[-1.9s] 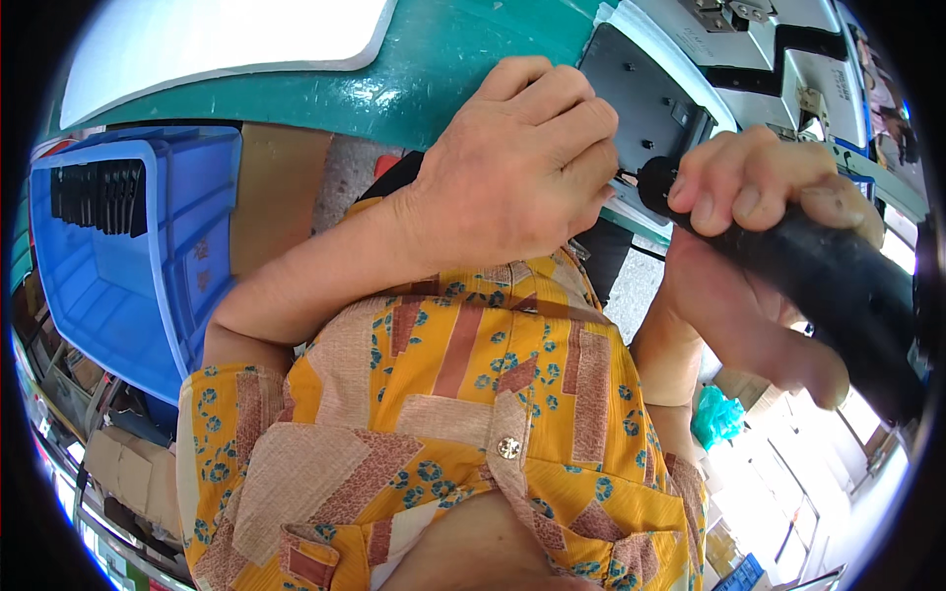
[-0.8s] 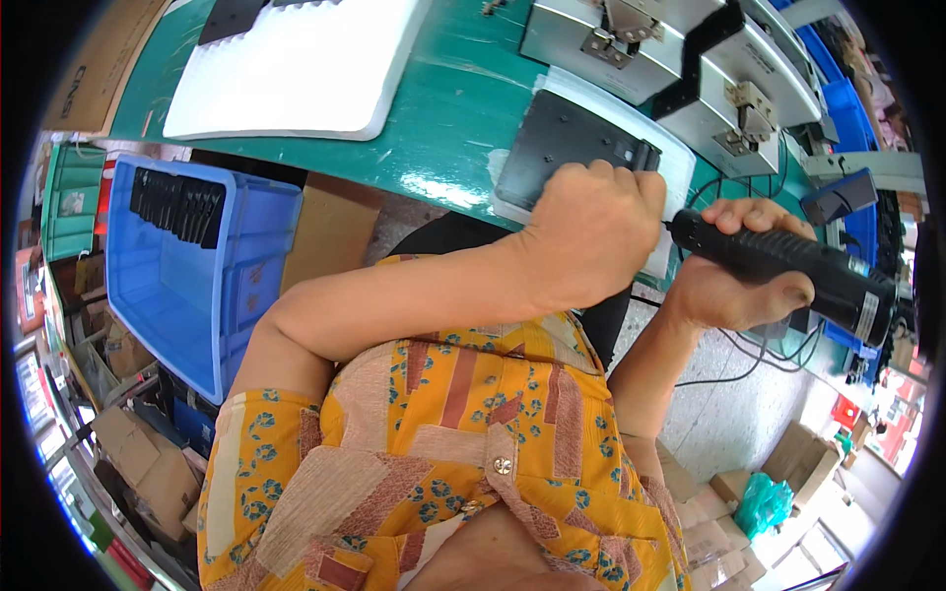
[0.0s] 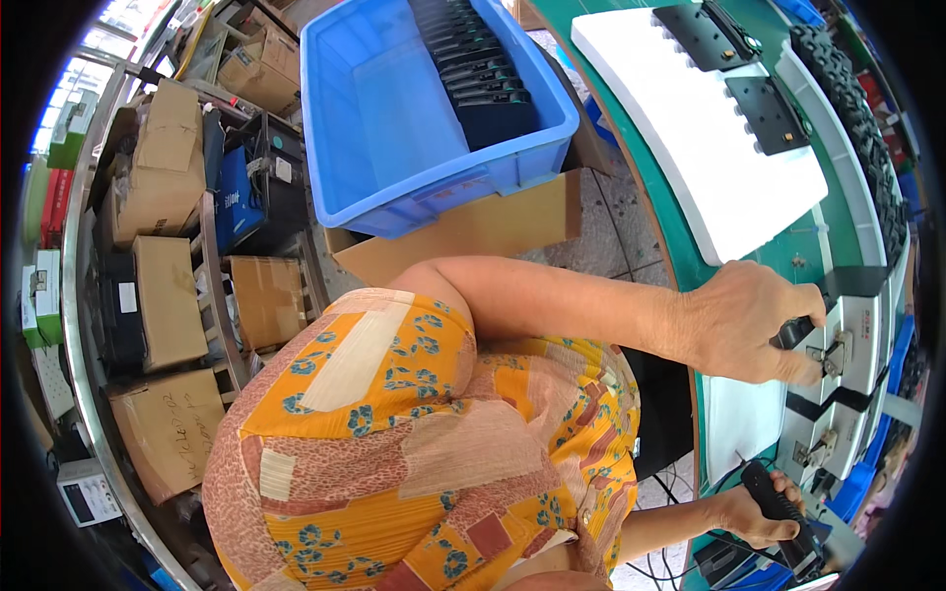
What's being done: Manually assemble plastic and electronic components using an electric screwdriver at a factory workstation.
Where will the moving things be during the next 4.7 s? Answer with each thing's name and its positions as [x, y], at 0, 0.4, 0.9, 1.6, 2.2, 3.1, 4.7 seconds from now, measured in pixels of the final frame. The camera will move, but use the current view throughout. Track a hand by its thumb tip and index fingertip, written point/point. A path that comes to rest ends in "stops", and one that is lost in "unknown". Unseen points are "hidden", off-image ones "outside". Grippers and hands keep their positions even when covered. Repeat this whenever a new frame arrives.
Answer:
black electric screwdriver: [779, 516] [784, 514] [782, 500] [787, 499] [783, 494] hidden [780, 494]
black plastic panel assembly: [791, 334] [765, 324] [439, 99] [476, 135] [494, 142] [473, 153] [411, 175]
left hand: [787, 356]/[801, 327] [762, 296]/[770, 277] [387, 46]/[408, 64] [446, 142]/[454, 124] [472, 153]/[478, 137] [462, 163]/[470, 145] [411, 167]/[422, 151]
right hand: [797, 529]/[798, 496] [804, 522]/[801, 494] [806, 520]/[813, 512] [815, 518]/[814, 494] [823, 512]/[813, 487] unknown

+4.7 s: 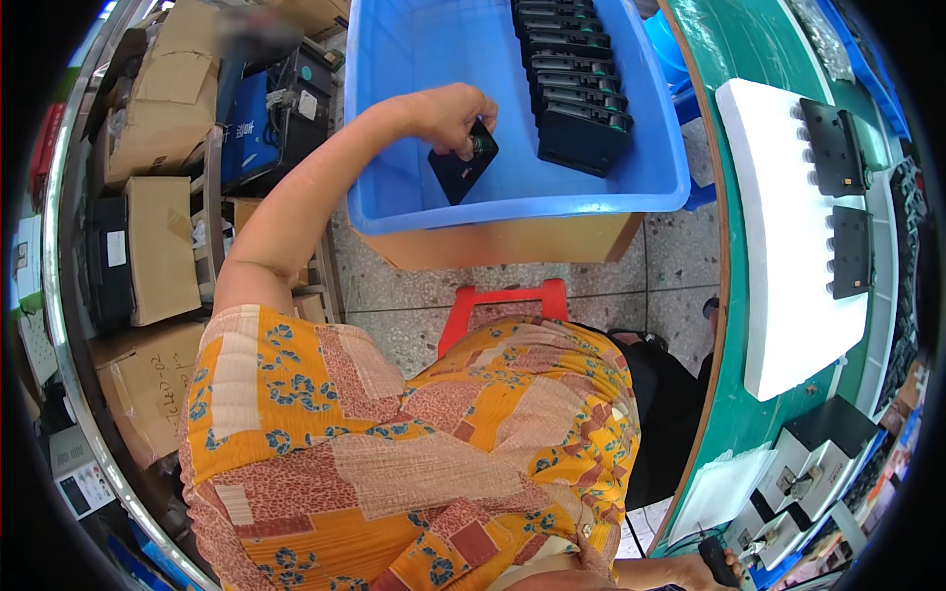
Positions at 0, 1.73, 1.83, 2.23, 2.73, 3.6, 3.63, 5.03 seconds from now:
black plastic panel assembly: [463, 161] [516, 139] [517, 142] [496, 149] [552, 150] [582, 152] stops
left hand: [465, 152]/[482, 134] [484, 116]/[492, 109] [479, 124]/[490, 115] [463, 130]/[470, 120] [509, 167]/[513, 162] [535, 173]/[523, 173] [533, 179]/[523, 178] [598, 181]/[587, 201]

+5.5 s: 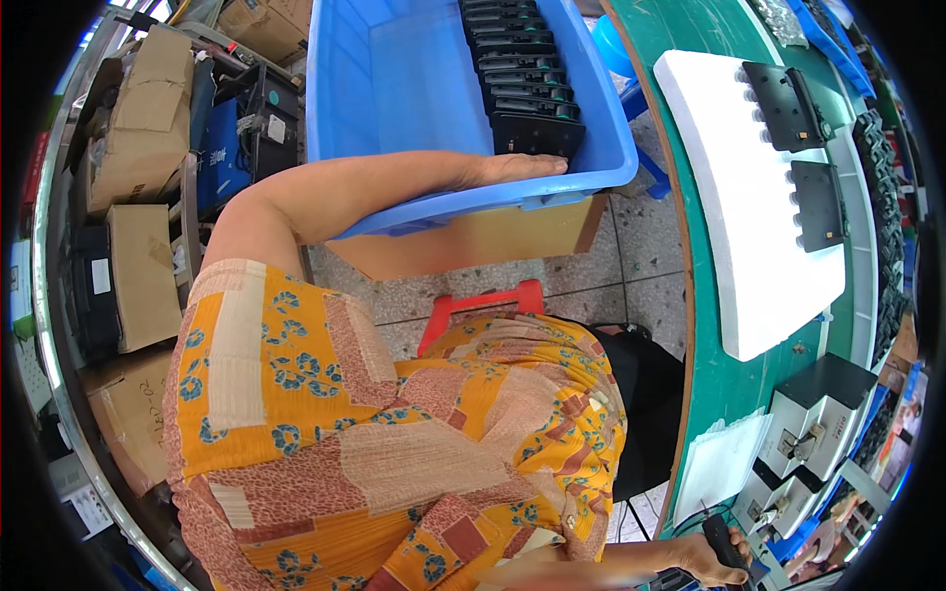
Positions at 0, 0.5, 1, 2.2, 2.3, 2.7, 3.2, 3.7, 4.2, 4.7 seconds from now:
black electric screwdriver: [726, 548] [727, 557] [721, 565] [711, 570] [710, 570] [710, 570] [706, 572] [714, 566] stops
black plastic panel assembly: [819, 205] [819, 205] [819, 205] [814, 210] [812, 209] [808, 202] [828, 230] [710, 464] stops
left hand: [565, 168]/[568, 179] [554, 181]/[546, 200] [589, 150]/[570, 158] [811, 239]/[809, 167] [816, 239]/[814, 164] [832, 229]/[827, 175] [855, 273]/[864, 203] [681, 475]/[731, 492] [676, 457]/[750, 471] [684, 455]/[751, 469]
right hand: [746, 579]/[748, 553] [742, 576]/[745, 550] [728, 581]/[736, 553] [709, 586]/[729, 553] [708, 587]/[728, 554] [706, 587]/[728, 554] outside/[726, 556] [701, 588]/[736, 551] outside/[737, 555] outside/[739, 564]

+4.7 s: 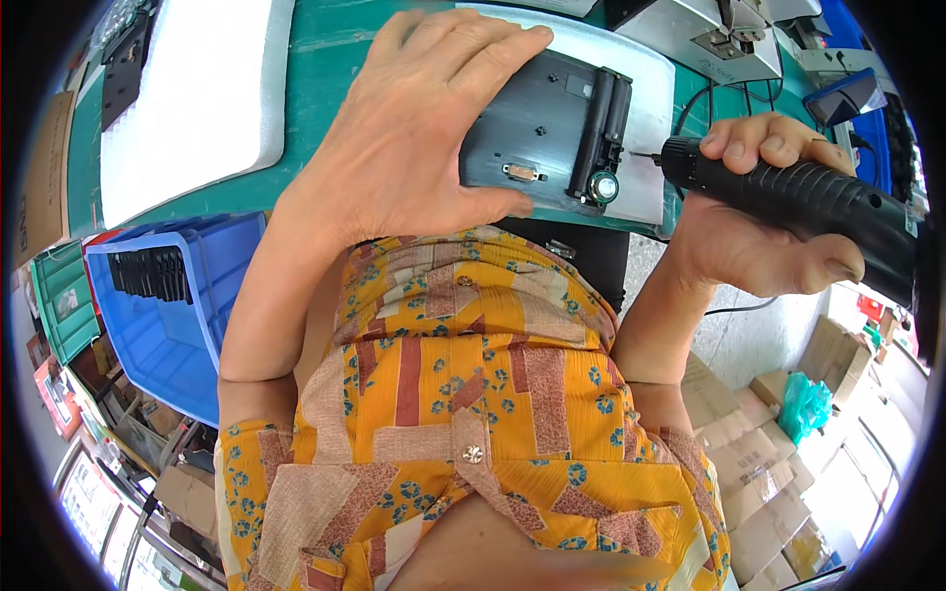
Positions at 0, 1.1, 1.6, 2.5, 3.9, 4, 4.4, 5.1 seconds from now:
black electric screwdriver: [798, 201] [783, 189] [782, 188] [791, 191] [826, 40] [813, 1] hidden hidden
black plastic panel assembly: [544, 130] [529, 109] [532, 121] [527, 119] [531, 119] [532, 117] [539, 118] [543, 122]
left hand: [505, 183]/[578, 42] [581, 190]/[590, 176] [524, 185]/[545, 175] [544, 210]/[590, 194] [567, 224]/[602, 200] [571, 226]/[606, 199] [577, 231]/[610, 203] [584, 237]/[613, 205]

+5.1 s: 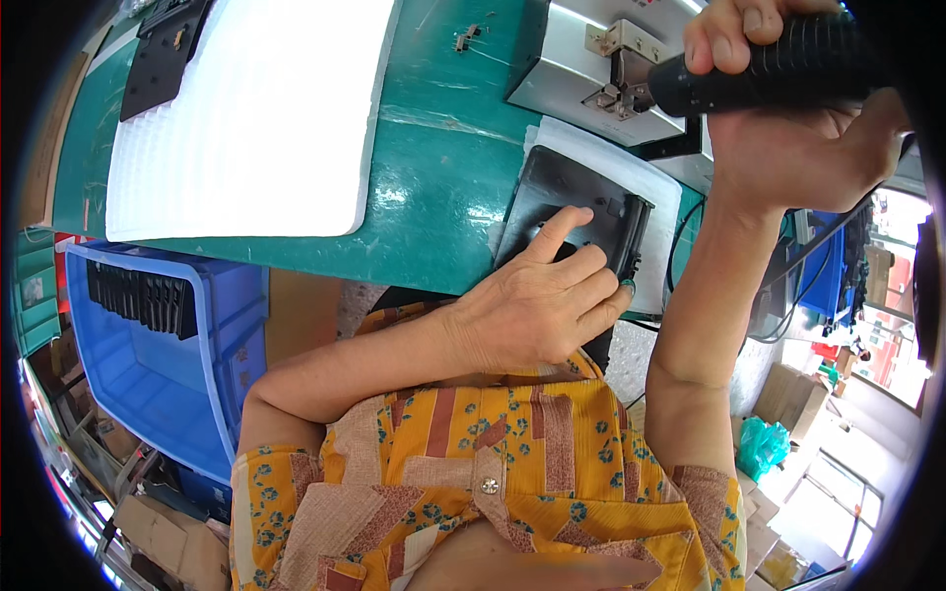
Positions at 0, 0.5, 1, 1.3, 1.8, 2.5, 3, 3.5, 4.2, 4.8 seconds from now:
black electric screwdriver: [780, 68] [772, 285] [754, 295] [752, 294] [751, 298] [770, 336] [825, 183] [794, 97] [803, 107] [807, 110]
left hand: [595, 316]/[619, 293] [578, 303]/[614, 286] [576, 299]/[609, 286] [578, 299]/[611, 284] [580, 304]/[613, 288] [580, 312]/[609, 290] [601, 306]/[601, 300] [601, 314]/[610, 299] unknown
right hand: [898, 232]/[810, 49] [861, 391]/[826, 256] [831, 419]/[803, 284] [826, 424]/[800, 283] [812, 460]/[797, 283] [769, 468]/[785, 296] [897, 343]/[880, 157] [905, 280]/[828, 56] [904, 289]/[831, 67] [908, 279]/[841, 70]

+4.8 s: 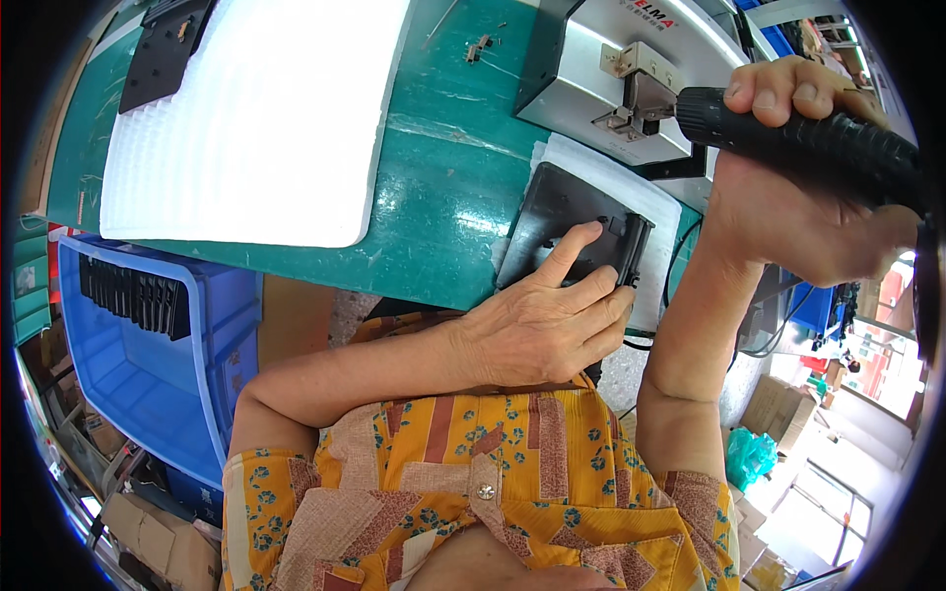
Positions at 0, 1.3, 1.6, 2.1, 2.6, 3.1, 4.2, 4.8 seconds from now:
black electric screwdriver: [806, 139] [746, 364] [745, 360] [745, 362] [736, 363] [733, 405] [730, 325] [730, 340]
black plastic panel assembly: hidden [577, 241] [579, 244] [576, 246] [573, 245] [574, 243] [561, 224] [557, 228]
right hand: [897, 303]/[843, 102] [794, 481]/[794, 351] [795, 480]/[793, 345] [797, 480]/[793, 347] [782, 492]/[776, 348] [740, 530]/[766, 381] [765, 393]/[759, 295] [767, 422]/[757, 314]

